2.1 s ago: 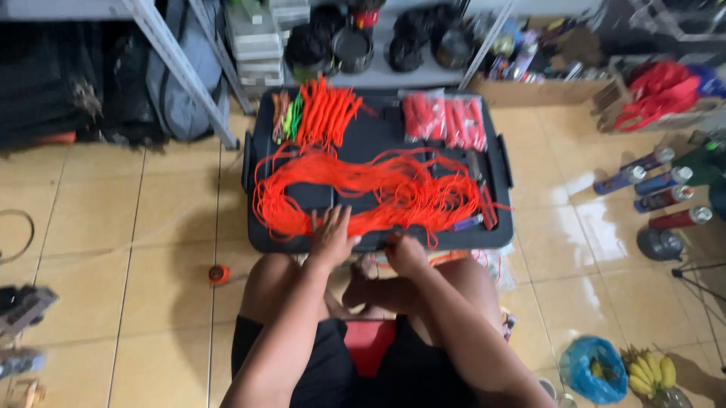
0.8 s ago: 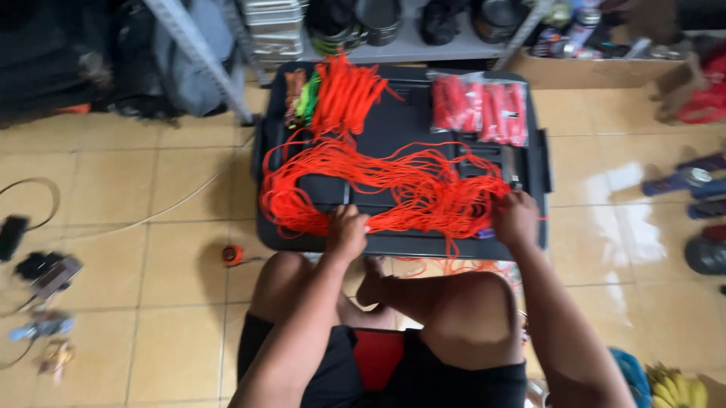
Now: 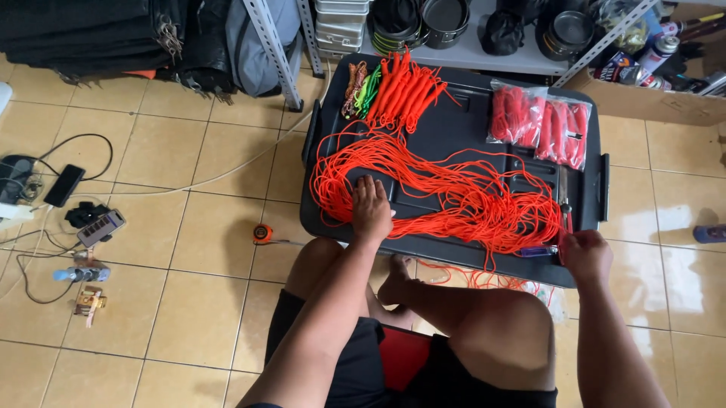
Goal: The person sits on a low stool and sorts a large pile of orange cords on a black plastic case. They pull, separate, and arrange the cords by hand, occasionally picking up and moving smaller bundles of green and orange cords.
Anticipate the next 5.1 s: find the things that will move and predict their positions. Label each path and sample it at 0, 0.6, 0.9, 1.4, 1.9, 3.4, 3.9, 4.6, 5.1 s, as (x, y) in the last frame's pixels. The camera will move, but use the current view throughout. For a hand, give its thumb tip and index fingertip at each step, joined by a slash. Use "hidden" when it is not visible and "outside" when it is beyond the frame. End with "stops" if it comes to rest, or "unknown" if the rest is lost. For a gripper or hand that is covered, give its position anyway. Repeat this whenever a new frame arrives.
left hand: (388, 209)/(377, 181) (391, 211)/(377, 181) (391, 210)/(377, 181) (390, 212)/(378, 183) (386, 193)/(373, 170) (444, 227)/(433, 201) (406, 199)/(403, 193) (404, 199)/(401, 196) (385, 210)/(377, 190)
right hand: (568, 237)/(570, 240) (577, 255)/(576, 250) (599, 264)/(593, 268) (575, 255)/(580, 254) (441, 233)/(491, 193) (535, 218)/(521, 210) (521, 222)/(516, 213) (491, 220)/(490, 226) (510, 236)/(516, 237)

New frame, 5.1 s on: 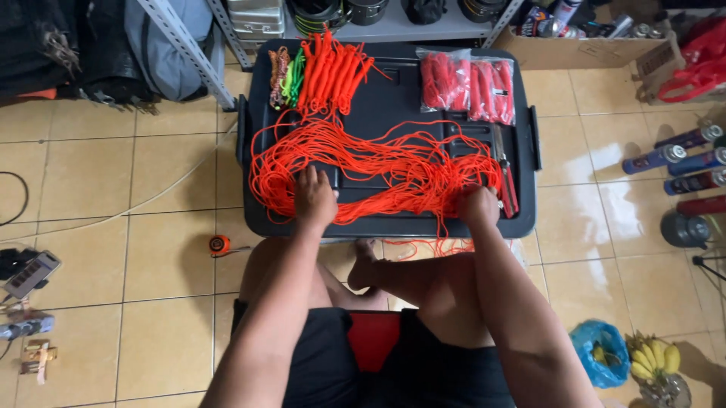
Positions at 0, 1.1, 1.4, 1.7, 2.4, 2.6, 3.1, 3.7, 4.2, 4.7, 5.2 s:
long loose orange cord: (388, 177) (386, 176) (374, 171) (358, 169) (362, 173) stops
left hand: (335, 194)/(324, 175) (322, 168)/(319, 167) (326, 175)/(321, 175) (305, 196)/(304, 192) (332, 199)/(339, 195) (299, 198)/(309, 187) (341, 197)/(345, 200) (354, 190)/(345, 167) (306, 175)/(303, 157) (277, 182)/(272, 165) (298, 184)/(298, 180)
right hand: (460, 197)/(467, 197) (502, 190)/(507, 189) (417, 185)/(416, 185) (351, 167)/(346, 165) (345, 211)/(345, 193) (374, 183)/(373, 181) (333, 228)/(325, 219) (354, 183)/(352, 184) (358, 183)/(356, 185) (372, 183)/(370, 180) (386, 183)/(384, 181)

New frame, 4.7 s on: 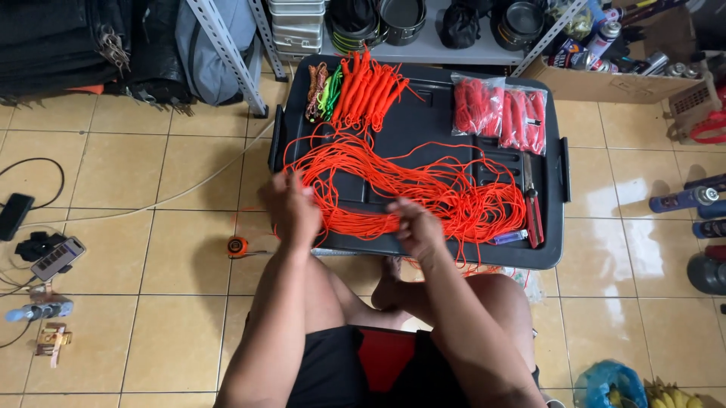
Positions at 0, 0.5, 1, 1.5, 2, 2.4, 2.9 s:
left hand: (309, 197)/(306, 180) (328, 200)/(328, 196) (335, 202)/(334, 205) (352, 213)/(352, 213) (379, 215)/(375, 204) (361, 196)/(356, 187) (340, 196)/(334, 187)
right hand: (400, 205)/(399, 202) (414, 206)/(412, 203) (418, 204)/(415, 201) (415, 206)/(414, 201) (403, 204)/(404, 200) (373, 214)/(373, 212) (388, 211)/(389, 210)

